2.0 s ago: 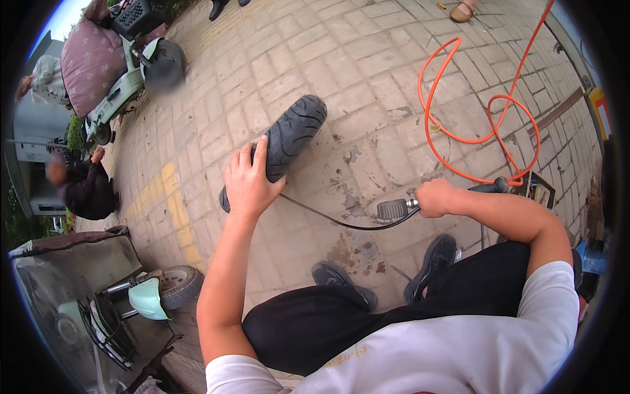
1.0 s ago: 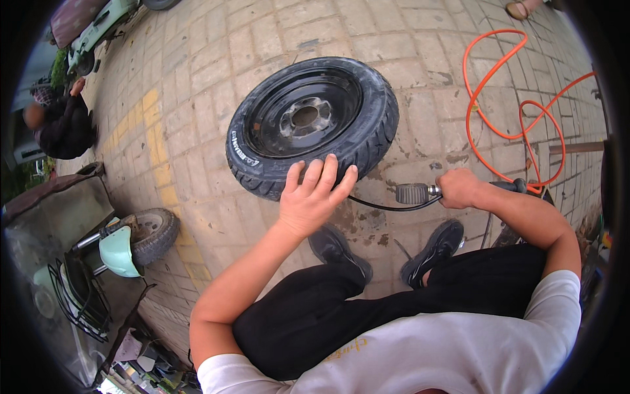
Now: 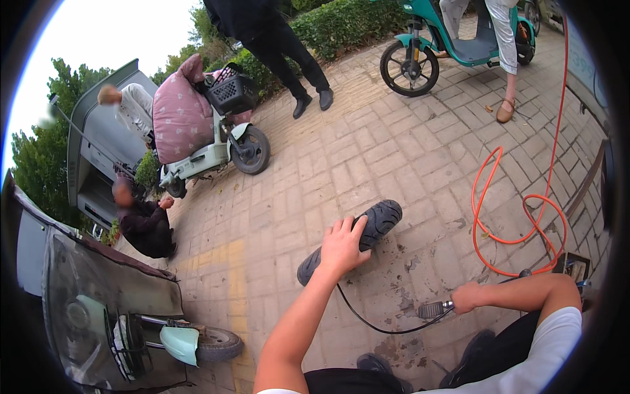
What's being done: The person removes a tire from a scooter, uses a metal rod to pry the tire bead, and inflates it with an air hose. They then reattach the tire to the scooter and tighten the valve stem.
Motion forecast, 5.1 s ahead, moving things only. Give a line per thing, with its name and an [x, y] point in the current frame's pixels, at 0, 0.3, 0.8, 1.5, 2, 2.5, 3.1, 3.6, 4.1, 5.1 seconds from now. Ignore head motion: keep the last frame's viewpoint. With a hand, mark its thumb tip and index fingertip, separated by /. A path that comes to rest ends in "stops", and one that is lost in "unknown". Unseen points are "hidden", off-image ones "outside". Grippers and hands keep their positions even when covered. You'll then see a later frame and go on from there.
black scooter wheel with tire: [354, 239] [356, 221] [357, 222] [373, 226] [371, 250] [385, 256] stops
tire inflator gun with gauge and black hose: [453, 304] [455, 297] [453, 297] [526, 235] [515, 239] [509, 246] stops
thin metal valve core tool: hidden hidden hidden hidden hidden [483, 387] [512, 336] [514, 333] [503, 344] [413, 255]
left hand: [366, 252]/[364, 218] [368, 206]/[356, 179] [368, 209]/[355, 180] [344, 208]/[329, 197] [332, 254]/[333, 262] [433, 279]/[434, 271] [446, 317]/[445, 314] [488, 315]/[488, 317] [463, 313]/[465, 309] [406, 267]/[391, 269]
right hand: [459, 309]/[461, 306] [460, 304]/[462, 301] [461, 303]/[461, 301] [521, 245]/[525, 243] [509, 246]/[515, 238] [484, 386]/[487, 386] [525, 328]/[525, 325] [521, 323]/[520, 323] [505, 347]/[506, 343] [414, 263]/[417, 261]

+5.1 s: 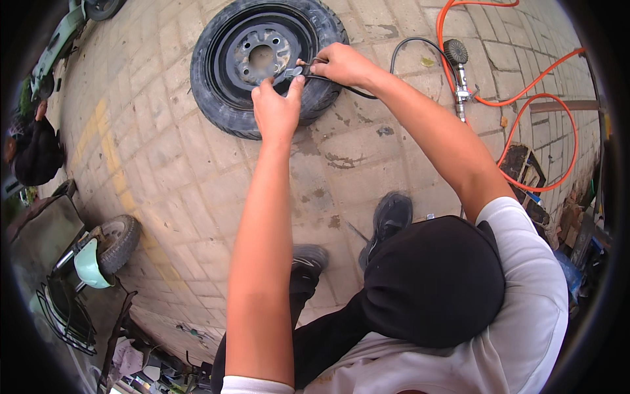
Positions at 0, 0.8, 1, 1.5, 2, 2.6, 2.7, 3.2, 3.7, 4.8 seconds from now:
thin metal valve core tool: [310, 62] [376, 32] [392, 7] [304, 61] [306, 61] [302, 61] [294, 58] [279, 57] [269, 55] [265, 58]
left hand: [298, 79]/[274, 83] [254, 81]/[259, 74] [282, 96]/[282, 85] [292, 99]/[293, 85] [292, 95]/[295, 82] [289, 86]/[291, 75] [289, 78]/[293, 67] [291, 72]/[291, 60] [281, 81]/[280, 69] [278, 57]/[273, 58]
right hand: [311, 74]/[317, 72] [374, 30]/[378, 41] [383, 7]/[379, 10] [298, 61]/[293, 62] [298, 60]/[298, 64] [294, 56]/[298, 62] [288, 53]/[293, 57] [273, 55]/[275, 49] [272, 71]/[271, 64] [278, 73]/[278, 65]

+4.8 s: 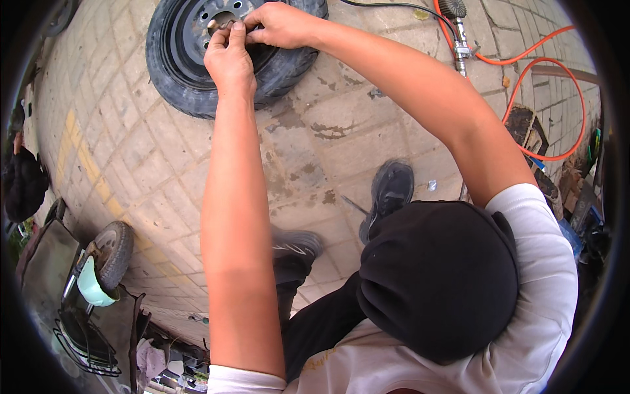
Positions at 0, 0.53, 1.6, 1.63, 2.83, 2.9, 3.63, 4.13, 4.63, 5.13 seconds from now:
thin metal valve core tool: [226, 27] [239, 21] [232, 30] [233, 31] [189, 22] [198, 24] [245, 30] [250, 28] [222, 24] [248, 27]
left hand: [241, 23]/[236, 24] [244, 22]/[240, 17] [205, 22]/[231, 14] [203, 23]/[231, 14] [199, 19]/[223, 27] [208, 18]/[234, 26] [259, 44]/[254, 41] [265, 49]/[263, 40] [232, 27]/[244, 28] [246, 22]/[258, 39]
right hand: [244, 40]/[244, 31] [247, 37]/[247, 27] [246, 47]/[253, 35] [247, 47]/[253, 35] [298, 108]/[286, 87] [285, 121]/[273, 106] [270, 39]/[265, 33] [246, 36]/[272, 38] [270, 39]/[271, 37] [249, 25]/[271, 45]

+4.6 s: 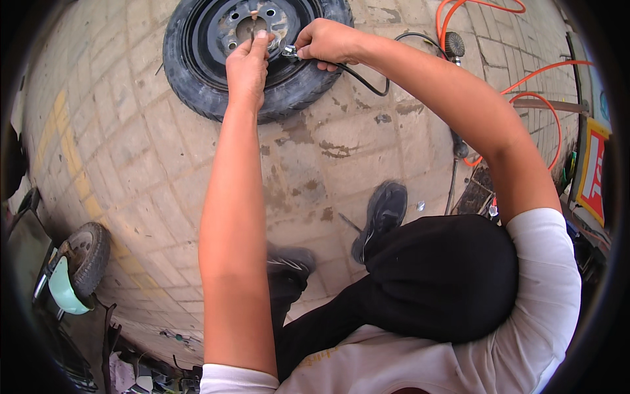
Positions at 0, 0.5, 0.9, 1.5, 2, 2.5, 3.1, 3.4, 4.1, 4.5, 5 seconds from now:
tire inflator gun with gauge and black hose: [455, 57] [455, 57] [455, 57] [479, 79] [503, 112] [478, 116] [457, 103] [470, 106] [535, 100] [586, 105] [527, 171]
thin metal valve core tool: [253, 28] [277, 37] [274, 31] [379, 126] [414, 62] [454, 145] [425, 155] [492, 199] hidden hidden hidden
left hand: [263, 34]/[272, 37] [278, 32]/[284, 51] [266, 34]/[281, 51] [377, 132]/[370, 120] [424, 55]/[416, 63] [383, 21]/[403, 58] outside/[387, 36] outside/[397, 34] outside/[412, 28] [440, 24]/[442, 62] [430, 91]/[427, 124]
right hand: [296, 54]/[294, 52] [282, 35]/[296, 59] [280, 51]/[292, 58] [435, 69]/[456, 71] [418, 79]/[436, 63] [421, 161]/[435, 143] [422, 174]/[422, 168] [494, 202]/[495, 200] [386, 261]/[390, 258] [396, 290]/[401, 289] [464, 253]/[479, 244]

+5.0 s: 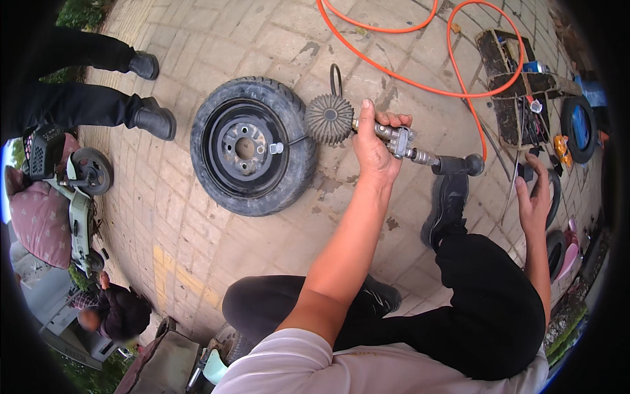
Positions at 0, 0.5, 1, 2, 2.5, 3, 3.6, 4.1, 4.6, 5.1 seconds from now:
tire inflator gun with gauge and black hose: [399, 141] [389, 147] [352, 130] [369, 134] [393, 144] [406, 140] [420, 137] [396, 139] [427, 138] [434, 135]
wooden toolbox with handle: [517, 89] [517, 89] [530, 94] [521, 99] stops
small bent valve adapter: hidden hidden hidden hidden hidden hidden [514, 134] [492, 125] [464, 115] [426, 106]
left hand: [358, 99]/[380, 123] [352, 112]/[372, 134] [306, 88]/[328, 117] [330, 90]/[349, 116] [357, 102]/[376, 127] [379, 100]/[393, 125] [404, 96]/[409, 118] [392, 102]/[391, 98] [426, 107]/[426, 108] [413, 97]/[423, 109]
right hand: [519, 182]/[530, 161] [398, 172]/[396, 143] [510, 144]/[516, 127] [501, 55]/[502, 50] [497, 55]/[498, 49] [503, 59]/[506, 54] [515, 117]/[507, 117] [430, 112]/[427, 103] [414, 74]/[407, 80] [449, 164]/[443, 116]

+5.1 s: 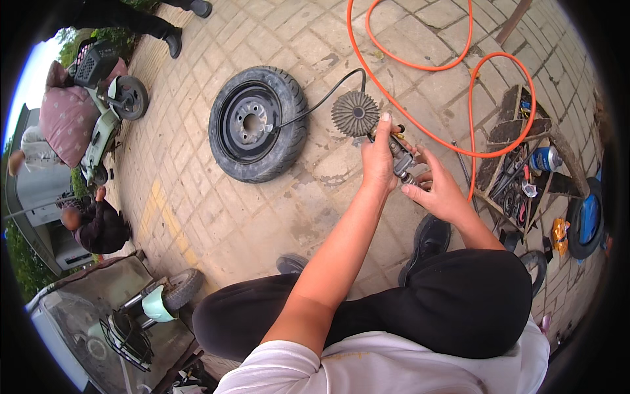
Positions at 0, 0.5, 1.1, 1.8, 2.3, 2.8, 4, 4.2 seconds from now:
black scooter wheel with tire: [258, 124] [258, 124] [258, 124] [260, 124] [233, 104] [236, 64] [330, 102] [329, 104]
tire inflator gun with gauge and black hose: [398, 158] [403, 148] [407, 123] [397, 102] [415, 102] [441, 87] [408, 137] [405, 141]
small bent valve adapter: [399, 129] [360, 148] [324, 165] hidden hidden hidden [264, 200] [264, 200]
left hand: [384, 117]/[397, 132] [404, 126]/[407, 142] [334, 164]/[333, 163] [248, 163]/[247, 173] [196, 129]/[198, 148] [227, 64]/[200, 76] [325, 142]/[317, 130] [392, 130]/[363, 101]
right hand: [402, 188]/[417, 145] [402, 177]/[411, 132] [405, 135]/[409, 104] [378, 106]/[393, 101] [396, 104]/[407, 99] [411, 70]/[425, 82] [406, 107]/[399, 119] [406, 110]/[399, 120]

